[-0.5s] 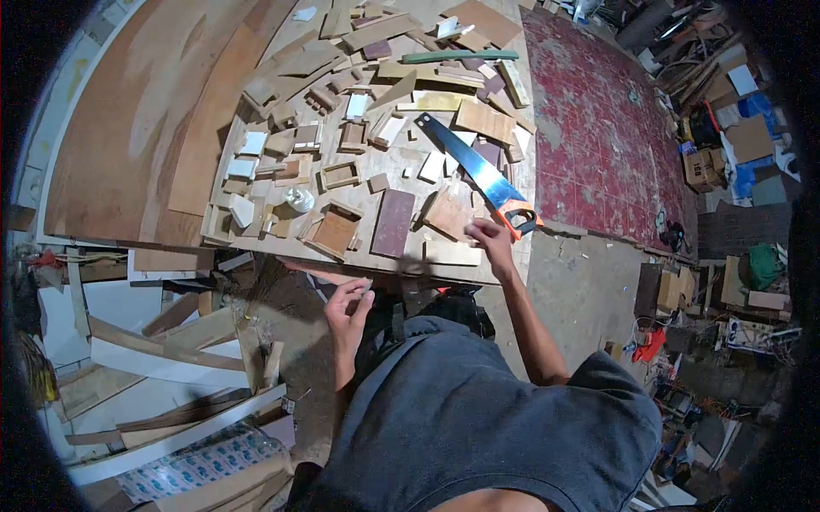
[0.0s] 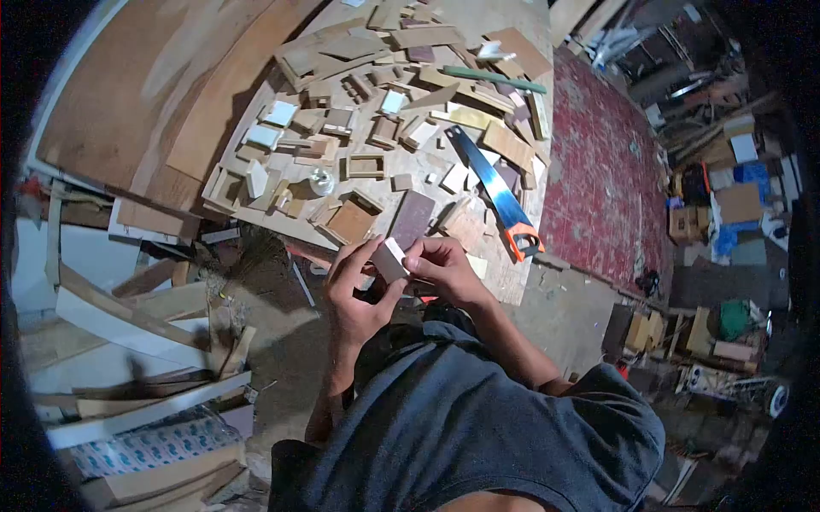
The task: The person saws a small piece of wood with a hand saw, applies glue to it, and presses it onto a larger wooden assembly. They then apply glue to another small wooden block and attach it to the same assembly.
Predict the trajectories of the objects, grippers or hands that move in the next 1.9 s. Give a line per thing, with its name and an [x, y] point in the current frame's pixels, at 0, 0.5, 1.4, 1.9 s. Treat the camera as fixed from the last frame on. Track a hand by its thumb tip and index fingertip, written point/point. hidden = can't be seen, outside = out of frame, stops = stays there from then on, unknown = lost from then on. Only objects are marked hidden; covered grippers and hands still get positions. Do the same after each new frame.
small white-faced wooden block: [389, 260] [279, 299] [275, 335] [284, 329]
thin glue applicator stick: [322, 180] [322, 180] [321, 173] [333, 163]
left hand: [402, 277]/[379, 238] [266, 323]/[285, 273] [268, 354]/[267, 308] [283, 350]/[274, 305]
right hand: [407, 262]/[405, 268] [323, 172]/[331, 160] [319, 171]/[322, 168] [339, 156]/[344, 158]

